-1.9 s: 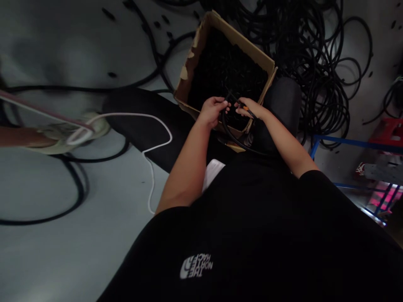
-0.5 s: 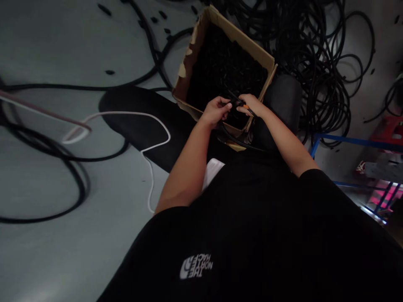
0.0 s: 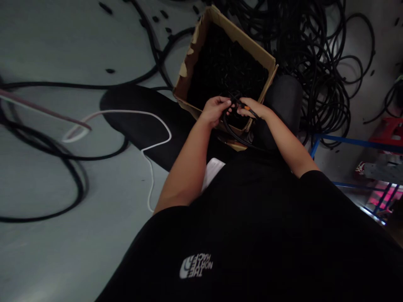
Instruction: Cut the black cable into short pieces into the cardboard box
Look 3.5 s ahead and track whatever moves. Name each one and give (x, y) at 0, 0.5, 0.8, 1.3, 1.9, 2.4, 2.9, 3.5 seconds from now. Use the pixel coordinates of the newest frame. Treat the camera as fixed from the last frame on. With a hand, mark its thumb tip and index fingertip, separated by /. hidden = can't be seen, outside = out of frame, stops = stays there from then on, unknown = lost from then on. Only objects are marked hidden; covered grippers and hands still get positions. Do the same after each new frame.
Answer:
long black cable: (225, 124) (221, 124) (217, 125) (216, 125) (221, 126) (222, 128) (219, 128) (223, 128)

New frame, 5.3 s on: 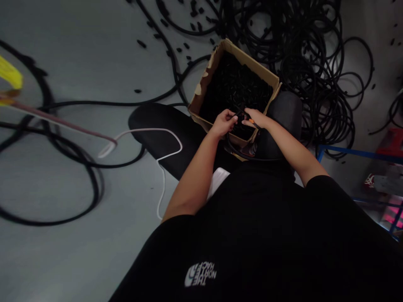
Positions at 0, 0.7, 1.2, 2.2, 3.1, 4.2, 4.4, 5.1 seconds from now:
black and orange scissors: hidden (247, 113) (246, 115) (246, 116) (248, 115) (250, 117) (252, 112) (262, 147)
long black cable: (227, 138) (229, 133) (232, 134) (229, 136) (228, 136) (232, 134) (231, 130) (233, 123)
left hand: (242, 116)/(232, 116) (236, 112)/(231, 112) (243, 114)/(232, 114) (241, 116)/(235, 118) (240, 114)/(234, 117) (245, 114)/(234, 116) (235, 107)/(228, 112) (216, 89)/(219, 95)

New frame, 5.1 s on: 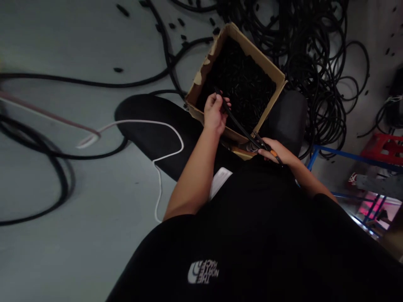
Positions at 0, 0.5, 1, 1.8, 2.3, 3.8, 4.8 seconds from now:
black and orange scissors: (266, 147) (256, 116) (256, 114) (253, 115) (256, 119) (326, 126) hidden
long black cable: (236, 120) (228, 131) (229, 134) (229, 136) (228, 125) (209, 116) hidden
left hand: (221, 82)/(222, 89) (245, 98)/(234, 104) (248, 108)/(237, 112) (249, 112)/(238, 115) (221, 84)/(221, 98) (232, 68)/(221, 91) unknown
right hand: (255, 150)/(255, 148) (243, 119)/(245, 114) (245, 119)/(248, 116) (247, 119)/(247, 117) (246, 125)/(247, 122) (319, 123)/(323, 104) unknown

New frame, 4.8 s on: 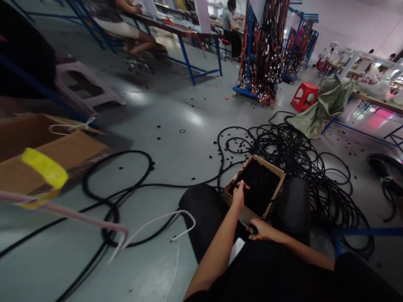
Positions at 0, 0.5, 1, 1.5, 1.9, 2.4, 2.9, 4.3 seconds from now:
black and orange scissors: hidden (255, 228) (265, 163) (260, 161) (261, 155) (260, 170) (261, 174) (266, 185)
long black cable: hidden (245, 169) (248, 179) (235, 176) (238, 181) (238, 189) (248, 189) (248, 183)

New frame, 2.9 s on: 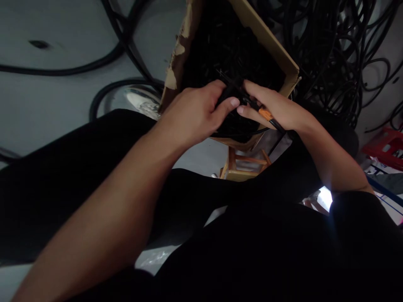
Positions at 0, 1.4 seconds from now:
black and orange scissors: (253, 102) (262, 141)
long black cable: (220, 134) (216, 155)
left hand: (230, 100)/(221, 102) (241, 122)/(235, 148)
right hand: (236, 110)/(235, 103) (243, 127)/(233, 119)

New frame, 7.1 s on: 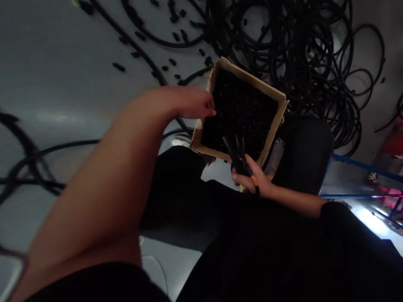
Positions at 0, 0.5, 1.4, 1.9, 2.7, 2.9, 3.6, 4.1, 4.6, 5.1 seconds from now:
black and orange scissors: (246, 166) (247, 145) (248, 109) (243, 115) (243, 126) (245, 129) (251, 118) (253, 129) (258, 136) (251, 106)
long black cable: (239, 166) (246, 95) (199, 152) (207, 155) (215, 160) (214, 161) (233, 154) (246, 134) (240, 139) (242, 109)
short black cable piece: hidden hidden hidden hidden hidden hidden hidden hidden (173, 77) (197, 68)
left hand: (207, 112)/(205, 115) (246, 99)/(244, 101) (207, 105)/(207, 116) (221, 118)/(218, 126) (230, 123)/(227, 130) (233, 123)/(223, 135) (247, 131)/(240, 139) (182, 103)/(169, 99) (205, 94)/(185, 89) (205, 78)/(201, 74)

